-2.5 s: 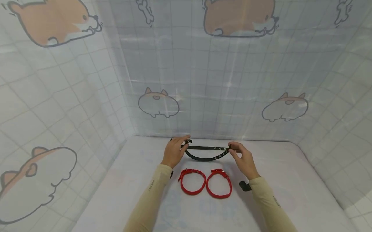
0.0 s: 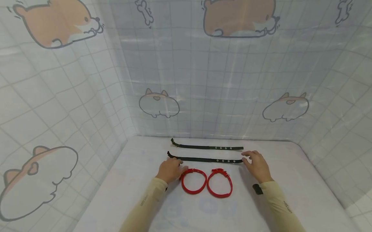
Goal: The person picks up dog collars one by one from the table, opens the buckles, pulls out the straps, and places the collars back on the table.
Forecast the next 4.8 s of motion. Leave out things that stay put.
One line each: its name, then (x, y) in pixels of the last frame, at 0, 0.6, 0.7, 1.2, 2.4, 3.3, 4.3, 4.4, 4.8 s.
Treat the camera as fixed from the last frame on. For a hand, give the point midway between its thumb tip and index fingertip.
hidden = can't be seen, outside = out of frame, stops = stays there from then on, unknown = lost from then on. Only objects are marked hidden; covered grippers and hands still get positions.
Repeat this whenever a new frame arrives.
red dog collar: (194, 182) (193, 182) (193, 182) (193, 182) (198, 168) (205, 172) (205, 177) stops
left hand: (180, 167) (180, 171) (180, 171) (180, 173) (195, 160) (202, 167) (203, 172) stops
right hand: (239, 158) (236, 158) (236, 158) (233, 159) (211, 164) (204, 169) (205, 174) stops

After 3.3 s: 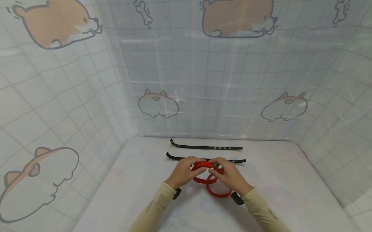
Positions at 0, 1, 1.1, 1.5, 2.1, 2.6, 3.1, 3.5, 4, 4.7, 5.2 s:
red dog collar: (205, 173) (205, 177) (205, 178) (205, 176) (206, 176) (205, 174) (205, 174) (208, 171) (209, 171) (211, 171) (213, 171)

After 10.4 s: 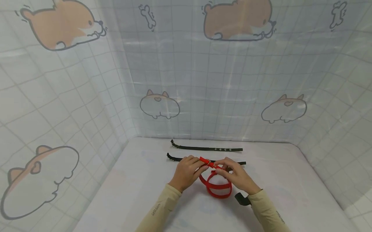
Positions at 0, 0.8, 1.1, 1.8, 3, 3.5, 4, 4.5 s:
red dog collar: (214, 175) (213, 178) (214, 178) (214, 177) (213, 182) (212, 180) (209, 170) (212, 164)
left hand: (203, 168) (202, 169) (203, 169) (204, 166) (204, 168) (200, 166) (189, 156) (185, 150)
right hand: (211, 170) (210, 170) (210, 170) (211, 168) (210, 170) (212, 169) (228, 155) (236, 152)

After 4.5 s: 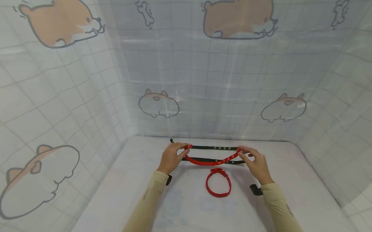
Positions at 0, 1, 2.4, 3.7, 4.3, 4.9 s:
red dog collar: (211, 164) (211, 167) (180, 166) stops
red dog collar: (219, 182) (219, 182) (219, 182) (213, 177) stops
left hand: (184, 149) (169, 161) (202, 170) (203, 165) (205, 164) (209, 168)
right hand: (235, 152) (245, 167) (239, 165) (225, 165) (216, 168) (214, 171)

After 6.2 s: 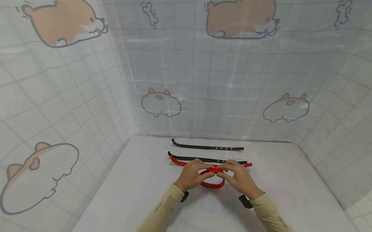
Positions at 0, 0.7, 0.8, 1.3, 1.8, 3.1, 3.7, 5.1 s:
left hand: (210, 173) (207, 171) (207, 170) (207, 170) (210, 174) (212, 174) (206, 166) (207, 169)

